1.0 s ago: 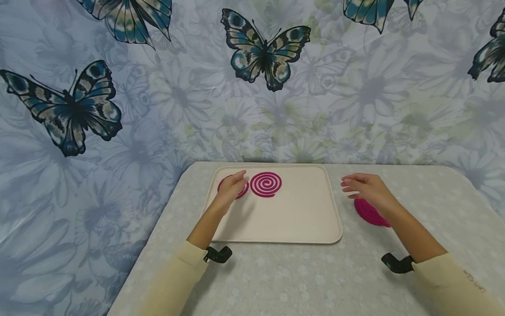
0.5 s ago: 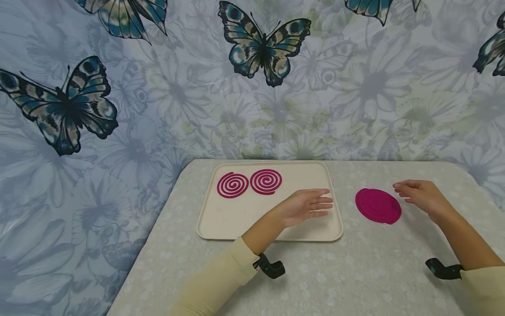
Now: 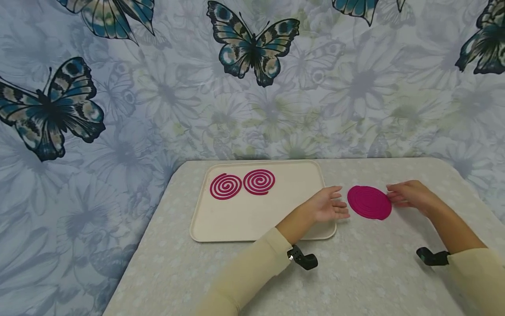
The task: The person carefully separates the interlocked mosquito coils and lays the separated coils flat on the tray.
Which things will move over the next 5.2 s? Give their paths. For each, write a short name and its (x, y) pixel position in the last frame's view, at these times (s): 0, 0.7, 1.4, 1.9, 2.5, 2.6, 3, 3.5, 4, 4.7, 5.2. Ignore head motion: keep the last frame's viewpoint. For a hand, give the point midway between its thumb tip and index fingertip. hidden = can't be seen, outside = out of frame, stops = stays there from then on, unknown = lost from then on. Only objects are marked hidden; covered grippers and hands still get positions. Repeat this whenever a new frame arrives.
pink spiral mosquito coil: (369, 202) (370, 204) (354, 190) (313, 184) (283, 187) (282, 189) (278, 190) (283, 198) stops
pink spiral mosquito coil: (369, 202) (370, 204) (354, 190) (313, 184) (283, 187) (282, 189) (278, 190) (283, 198) (284, 199) stops
left hand: (337, 191) (353, 196) (330, 184) (289, 181) (271, 184) (270, 185) (269, 187) (274, 193) (276, 194) (275, 195) (268, 189)
right hand: (382, 188) (374, 193) (363, 185) (326, 184) (293, 184) (292, 184) (288, 186) (281, 198) (282, 197) stops

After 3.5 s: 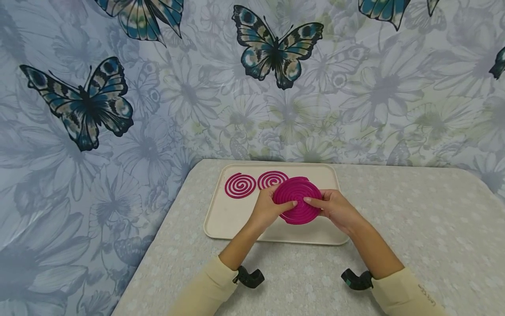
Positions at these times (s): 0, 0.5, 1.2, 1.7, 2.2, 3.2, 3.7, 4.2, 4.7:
pink spiral mosquito coil: (298, 200) (299, 201) (299, 201) (302, 201) (300, 198) (292, 201) (290, 201) (278, 191) (259, 202)
pink spiral mosquito coil: (298, 200) (299, 201) (300, 201) (303, 201) (302, 198) (294, 204) (294, 206) (301, 206) (314, 196)
left hand: (289, 194) (291, 195) (291, 196) (284, 190) (281, 189) (281, 195) (280, 193) (267, 184) (244, 192)
right hand: (296, 199) (297, 198) (298, 199) (301, 197) (303, 192) (303, 191) (305, 191) (310, 191) (322, 187)

